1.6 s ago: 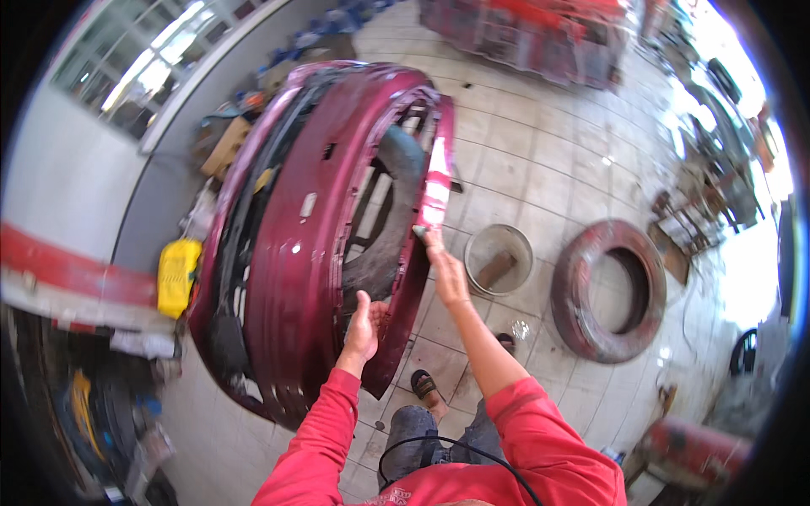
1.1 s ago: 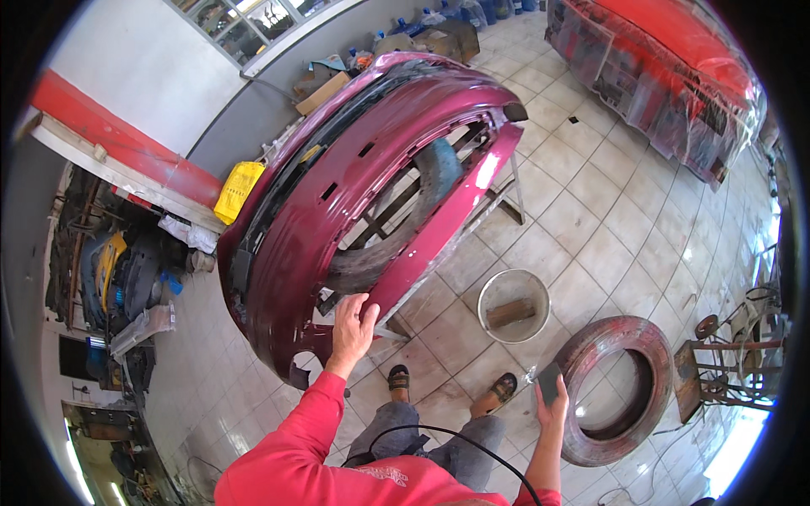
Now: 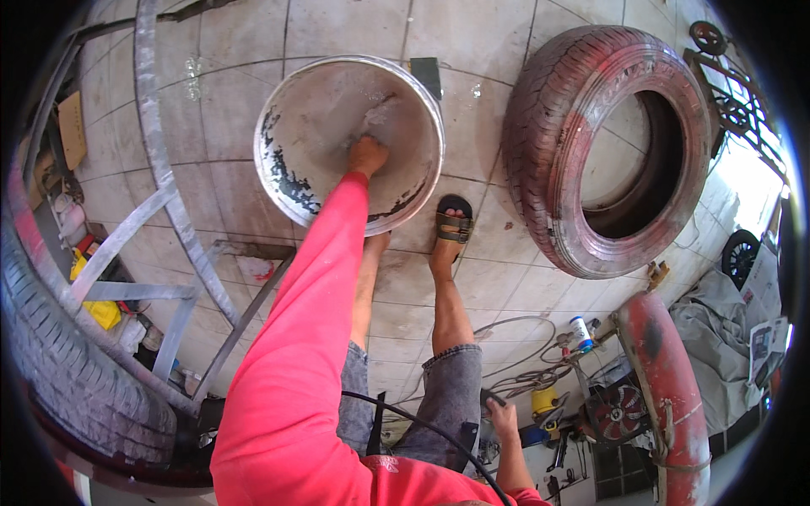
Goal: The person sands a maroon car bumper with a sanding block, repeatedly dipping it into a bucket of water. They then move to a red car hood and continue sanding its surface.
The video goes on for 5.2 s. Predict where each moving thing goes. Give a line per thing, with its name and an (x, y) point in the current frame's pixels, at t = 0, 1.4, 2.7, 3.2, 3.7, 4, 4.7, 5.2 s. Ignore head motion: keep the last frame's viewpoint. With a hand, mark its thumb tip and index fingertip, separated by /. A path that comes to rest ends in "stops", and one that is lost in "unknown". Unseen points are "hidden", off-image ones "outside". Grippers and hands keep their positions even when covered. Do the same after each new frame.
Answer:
dark sanding block: (491, 398) (532, 390) (370, 471) outside (299, 374) (308, 376) (291, 330) (364, 337)
left hand: (383, 145)/(375, 142) (143, 436)/(122, 423) outside outside (299, 374)/(289, 365) (325, 381)/(312, 365) (283, 337)/(260, 305) (344, 326)/(349, 324)
right hand: (492, 399)/(490, 400) (550, 401)/(547, 366) (371, 475)/(394, 477) outside (513, 381)/(513, 376) (564, 361)/(564, 352) (658, 312)/(653, 282) (693, 25)/(685, 27)

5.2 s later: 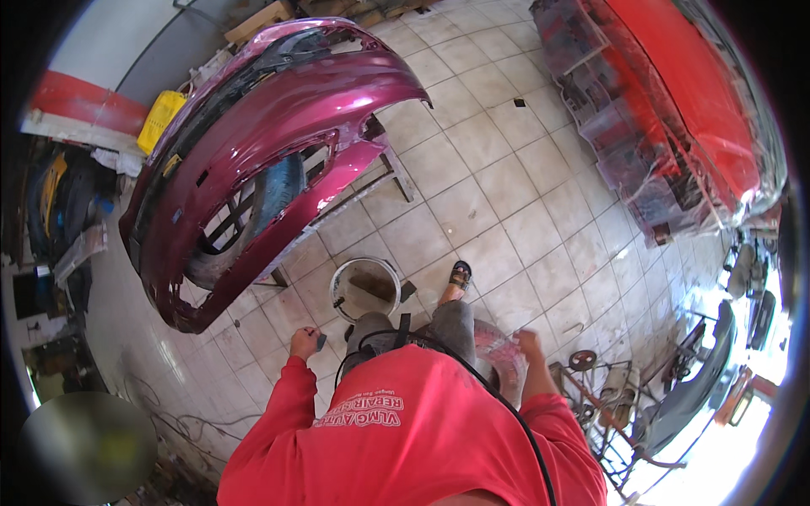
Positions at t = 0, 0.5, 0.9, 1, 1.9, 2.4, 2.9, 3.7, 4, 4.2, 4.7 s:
dark sanding block: (319, 340) (373, 363) (383, 302) (388, 290) (368, 287) (315, 260) (354, 218) (379, 153) (374, 171) (368, 156) (369, 167)
maroon car bumper: (247, 152) (247, 152) (247, 152) (247, 152) (247, 152) (248, 154) (276, 140) (258, 169) (259, 171) (251, 166) (248, 174)
left hand: (319, 331)/(317, 333) (368, 355)/(368, 359) (381, 300)/(382, 300) (386, 285)/(389, 285) (359, 295)/(358, 286) (306, 247)/(308, 244) (352, 218)/(348, 222) (338, 141)/(353, 171) (328, 156)/(347, 188) (326, 137)/(340, 169) (325, 163)/(351, 190)
right hand: (515, 332)/(513, 333) (494, 167)/(491, 162) (567, 217)/(567, 214) (558, 214)/(558, 210) (407, 143)/(404, 137) (335, 73)/(336, 58) (347, 70)/(340, 68) (277, 91)/(234, 95) stops

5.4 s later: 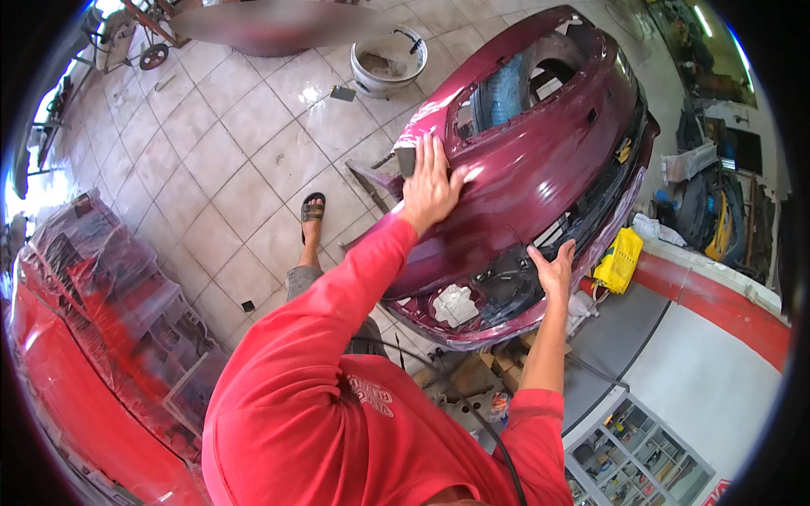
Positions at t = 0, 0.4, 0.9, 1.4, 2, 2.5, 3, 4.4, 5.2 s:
dark sanding block: (408, 159) (402, 161) (403, 149) (413, 157) (388, 144) (415, 161) (394, 133) (396, 139) (382, 155)
left hand: (464, 165)/(430, 137) (410, 194)/(420, 154) (439, 159)/(432, 132) (462, 171)/(440, 136) (443, 136)/(408, 123) (464, 154)/(425, 134) (435, 137)/(403, 115) (444, 132)/(410, 118) (436, 141)/(399, 131)

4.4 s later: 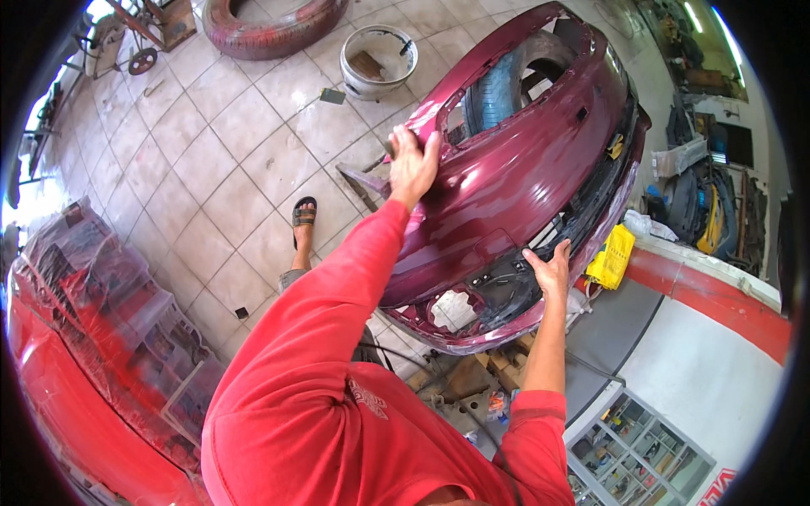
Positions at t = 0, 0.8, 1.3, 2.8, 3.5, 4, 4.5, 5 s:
dark sanding block: (391, 148) (376, 164) (412, 142) (404, 145) (372, 162) (397, 192) (420, 183) (423, 185)
left hand: (440, 140)/(405, 126) (431, 150)/(393, 139) (458, 159)/(429, 127) (447, 171)/(424, 133) (422, 151)/(386, 138) (439, 215)/(422, 172) (450, 226)/(448, 183) (447, 225)/(445, 186)
right hand: (525, 253)/(569, 241) (525, 254)/(567, 241) (523, 253)/(566, 239) (523, 255)/(566, 240) (523, 254)/(567, 240) (525, 257)/(568, 243) (524, 256)/(567, 242) (509, 249)/(542, 242)

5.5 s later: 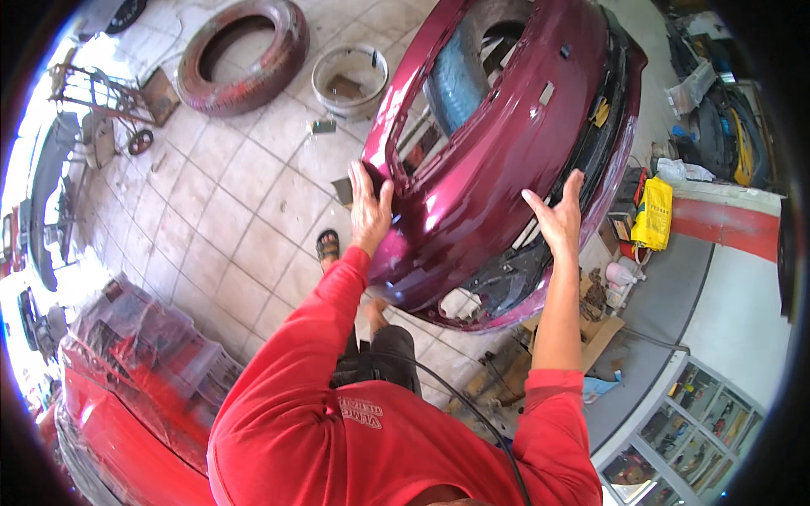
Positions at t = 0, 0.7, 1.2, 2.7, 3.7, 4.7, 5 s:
dark sanding block: (346, 191) (391, 84) (432, 6) outside outside outside outside
maroon car bumper: (519, 133) (551, 102) (544, 102) (560, 83) (546, 101) (554, 76) (557, 73)
left hand: (388, 179)/(357, 161) (443, 100)/(409, 75) (477, 27)/(457, 5) outside outside outside outside
right hand: (524, 193)/(577, 172) (502, 178)/(572, 168) (491, 184)/(566, 173) (491, 106)/(558, 149) (493, 82)/(554, 131) (486, 108)/(554, 153) (486, 102)/(553, 152)

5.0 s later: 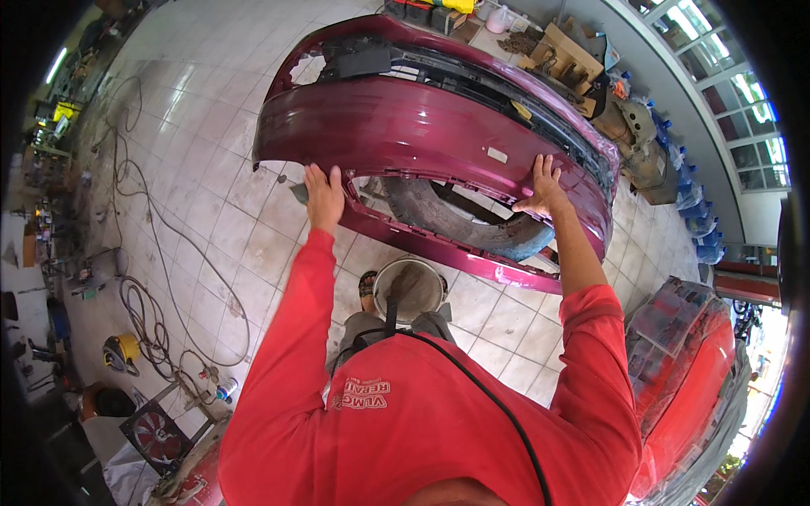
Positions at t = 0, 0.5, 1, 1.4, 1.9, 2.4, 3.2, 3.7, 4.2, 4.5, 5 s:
dark sanding block: (301, 192) (307, 187) (305, 201) (322, 203) (323, 233) (319, 224) (334, 224) (334, 207) (316, 190) (319, 187) (327, 196)
maroon car bumper: (443, 133) (451, 138) (449, 139) (454, 145) (454, 139) (452, 136) stops
left hand: (347, 176)/(319, 166) (350, 175)/(320, 163) (308, 202)/(304, 186) (365, 200)/(334, 182) (354, 206)/(320, 209) (359, 194)/(327, 194) (374, 204)/(336, 191) (379, 194)/(344, 177) (357, 172)/(323, 165) (360, 165)/(329, 161) (368, 177)/(334, 166)

